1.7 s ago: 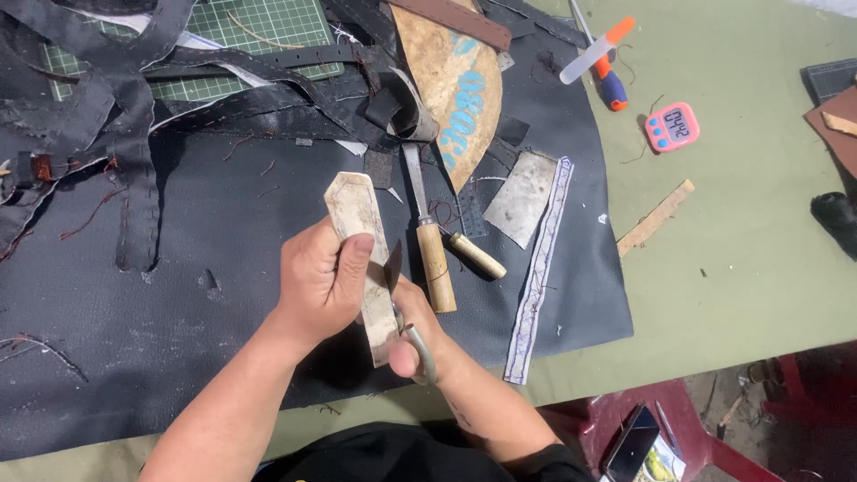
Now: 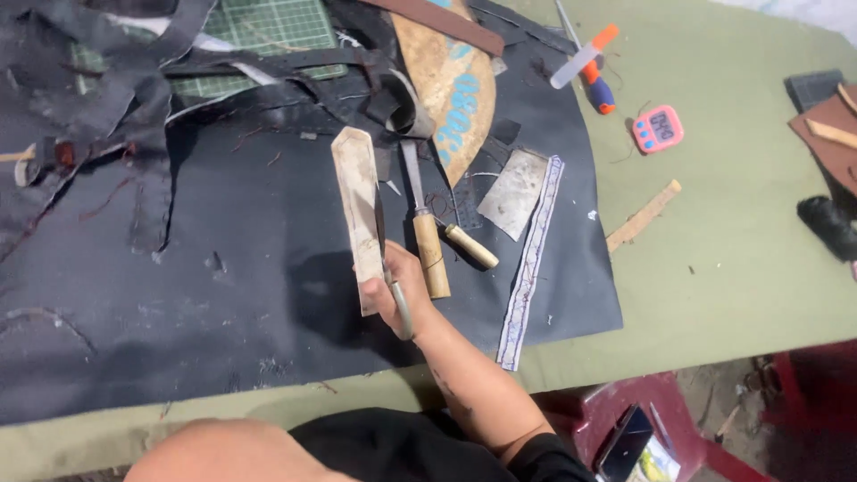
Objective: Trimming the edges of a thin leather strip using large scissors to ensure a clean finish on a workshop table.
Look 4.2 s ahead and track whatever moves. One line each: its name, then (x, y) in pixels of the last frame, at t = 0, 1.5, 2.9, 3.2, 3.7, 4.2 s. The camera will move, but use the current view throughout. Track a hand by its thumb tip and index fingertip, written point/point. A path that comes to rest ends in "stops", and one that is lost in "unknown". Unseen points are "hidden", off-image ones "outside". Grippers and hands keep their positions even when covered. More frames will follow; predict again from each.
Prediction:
pale leather strip: (360, 221) (365, 257) (368, 247) (364, 244) (381, 262) (384, 265)
large metal scissors: (388, 272) (386, 291) (393, 284) (388, 284) (399, 278) (401, 286)
right hand: (375, 292)/(363, 279) (372, 346)/(343, 273) (390, 293)/(383, 300) (393, 320)/(367, 301) (397, 336)/(345, 254) (417, 323)/(355, 271)

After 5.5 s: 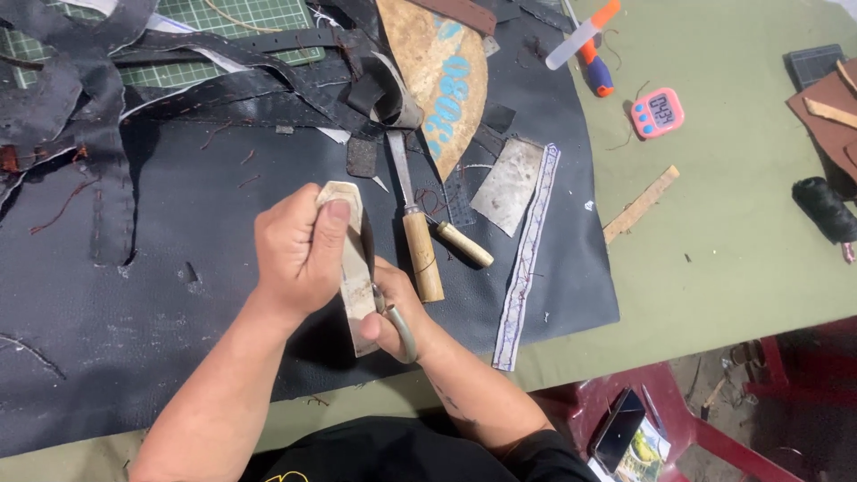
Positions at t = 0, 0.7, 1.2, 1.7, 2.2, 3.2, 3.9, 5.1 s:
pale leather strip: (354, 270) (367, 281) (367, 284) (358, 280) (369, 287) (372, 292) (375, 296) (343, 305)
left hand: (332, 198)/(330, 239) (347, 216)/(348, 256) (346, 220)/(343, 261) (336, 204)/(334, 254) (359, 208)/(347, 255) (370, 229)/(351, 266) (360, 225)/(348, 264) (313, 243)/(314, 282)
right hand: (374, 330)/(347, 294) (407, 342)/(338, 278) (395, 327)/(361, 313) (388, 324)/(361, 307) (396, 336)/(342, 287) (403, 319)/(359, 319) (399, 345)/(335, 267) (361, 330)/(343, 309)

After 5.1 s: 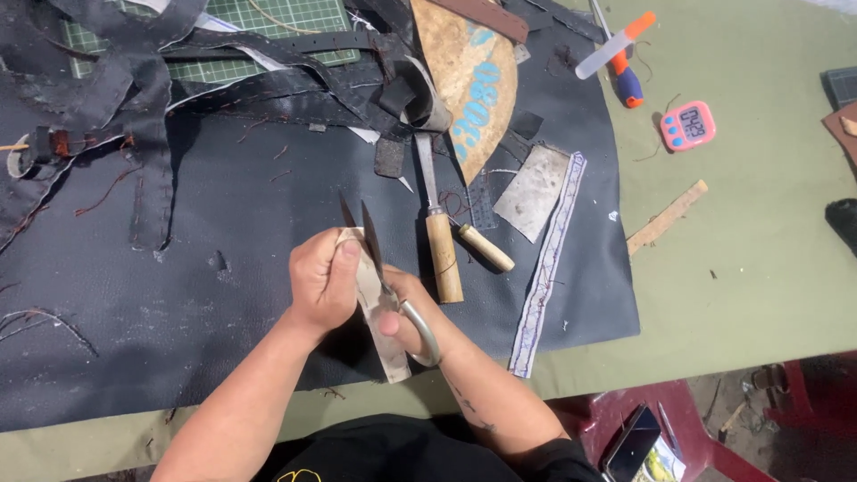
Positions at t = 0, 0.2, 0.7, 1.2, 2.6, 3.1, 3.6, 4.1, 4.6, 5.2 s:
pale leather strip: (371, 301) (377, 307) (372, 310) (373, 306) (340, 278) (347, 284) (339, 218) (367, 223) (375, 227) (376, 231)
large metal scissors: (388, 291) (391, 293) (383, 292) (388, 294) (420, 239) (499, 228) (415, 249) (412, 278) (407, 280) (405, 281)
left hand: (346, 239)/(343, 277) (354, 244)/(346, 283) (351, 246)/(343, 286) (361, 242)/(349, 280) (328, 197)/(334, 206) (346, 203)/(351, 210) (332, 172)/(343, 171) (378, 223)/(377, 244) (373, 227)/(384, 247) (374, 233)/(382, 255)
right hand: (390, 327)/(369, 305) (394, 337)/(349, 285) (387, 315)/(363, 311) (384, 325)/(367, 304) (383, 268)/(391, 260) (465, 235)/(445, 235) (398, 311)/(384, 247) (412, 363)/(375, 274) (403, 370)/(371, 266) (406, 363)/(364, 271)

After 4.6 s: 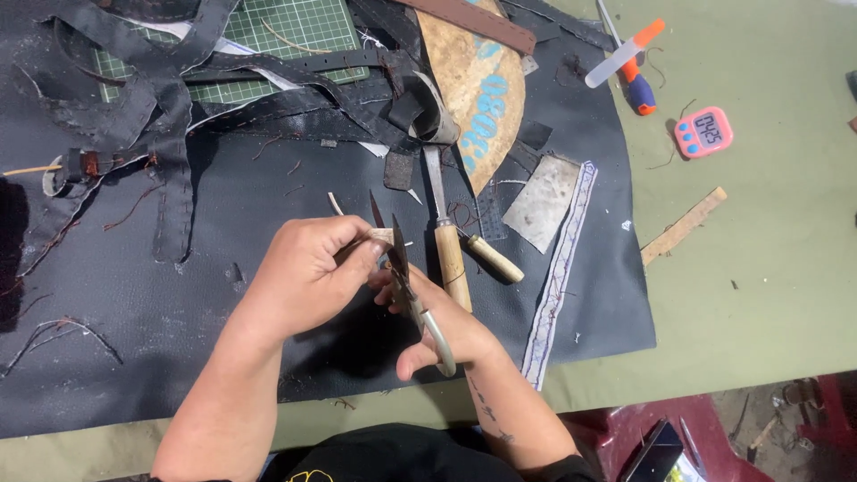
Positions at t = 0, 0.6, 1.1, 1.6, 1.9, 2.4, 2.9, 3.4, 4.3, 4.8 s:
pale leather strip: (375, 240) (376, 243) (388, 249) (387, 252) (388, 253) (397, 251) (398, 252) (394, 255) (337, 264) (381, 176)
large metal scissors: (408, 291) (407, 292) (410, 297) (411, 297) (410, 296) (412, 287) (413, 286) (420, 272) (497, 251) (502, 236)
left hand: (373, 240)/(384, 259) (374, 245)/(382, 267) (385, 255)/(388, 280) (387, 254)/(389, 281) (389, 252)/(386, 281) (394, 255)/(396, 276) (400, 256)/(399, 284) (398, 253)/(394, 279) (351, 277)/(358, 256) (258, 199)/(256, 195)
right hand: (402, 380)/(375, 277) (405, 373)/(368, 281) (416, 326)/(384, 313) (381, 301)/(395, 319) (379, 301)/(390, 316) (391, 345)/(374, 294) (426, 323)/(383, 311) (425, 295)/(401, 306) (437, 252)/(438, 262) (481, 228)/(471, 224)

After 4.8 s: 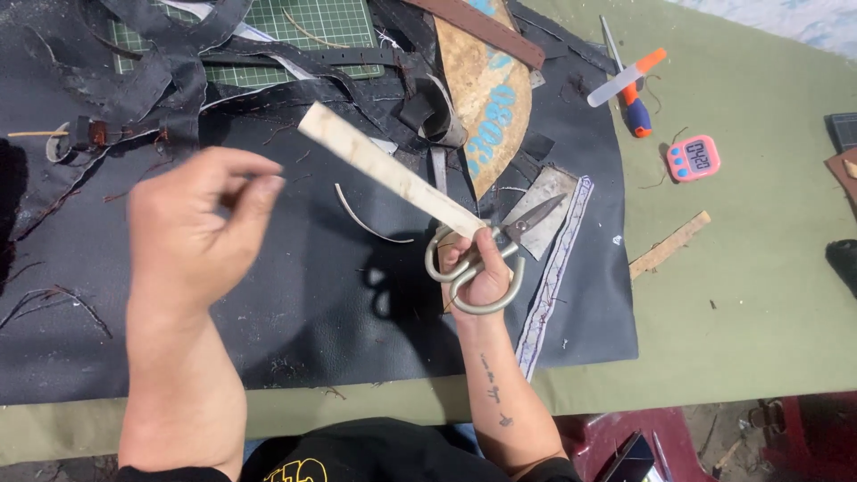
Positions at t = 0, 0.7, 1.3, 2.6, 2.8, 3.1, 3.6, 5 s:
pale leather strip: (391, 171) (416, 160) (230, 120) (252, 152) (244, 143) (254, 147) (251, 157) (260, 152)
large metal scissors: (503, 238) (452, 239) (409, 262) (417, 275) (418, 272) (415, 276) (417, 278) (420, 283)
left hand: (279, 180)/(277, 175) (403, 236)/(404, 242) (348, 207)/(348, 219) (404, 230)/(404, 230) (406, 236)/(402, 235) stops
right hand: (484, 229)/(474, 225) (407, 261)/(407, 272) (380, 326)/(372, 278) (387, 351)/(380, 274) (390, 338)/(380, 273) (389, 359)/(377, 266) (399, 357)/(378, 267) (393, 299)/(393, 320)

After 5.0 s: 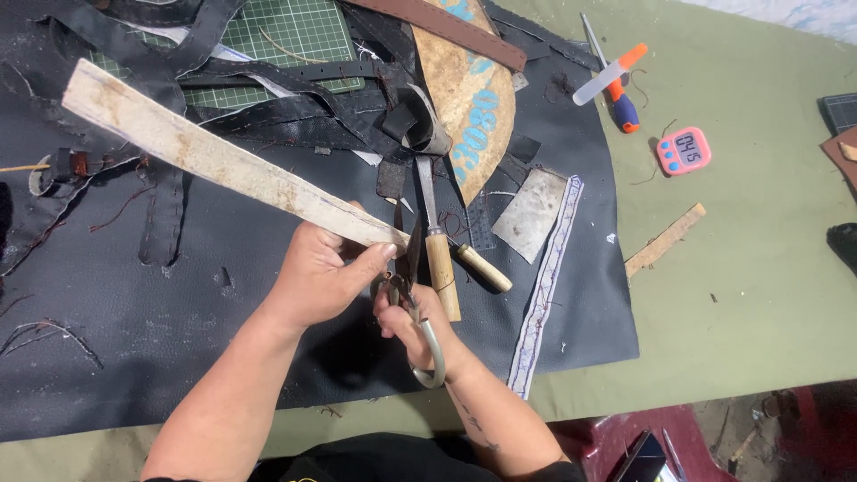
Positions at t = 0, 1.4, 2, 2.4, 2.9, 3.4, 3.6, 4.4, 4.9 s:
pale leather strip: (233, 165) (270, 180) (240, 149) (246, 143) (224, 120) (150, 108) (147, 120) (150, 104) (319, 102)
large metal scissors: (407, 287) (403, 286) (403, 283) (401, 284) (401, 275) (391, 275) (388, 276) (366, 302) (389, 278)
left hand: (388, 238)/(385, 245) (402, 241)/(397, 265) (395, 244)/(393, 267) (392, 240)/(389, 255) (371, 224)/(377, 233) (333, 202)/(345, 203) (332, 199)/(340, 201) (307, 198)/(325, 197) (338, 203)/(351, 208)
right hand: (379, 304)/(382, 325) (383, 351)/(363, 272) (414, 322)/(377, 322) (408, 310)/(379, 323) (401, 306)/(379, 306) (377, 331)/(363, 286) (380, 354)/(360, 277) (347, 351)/(358, 297) (387, 340)/(357, 281)

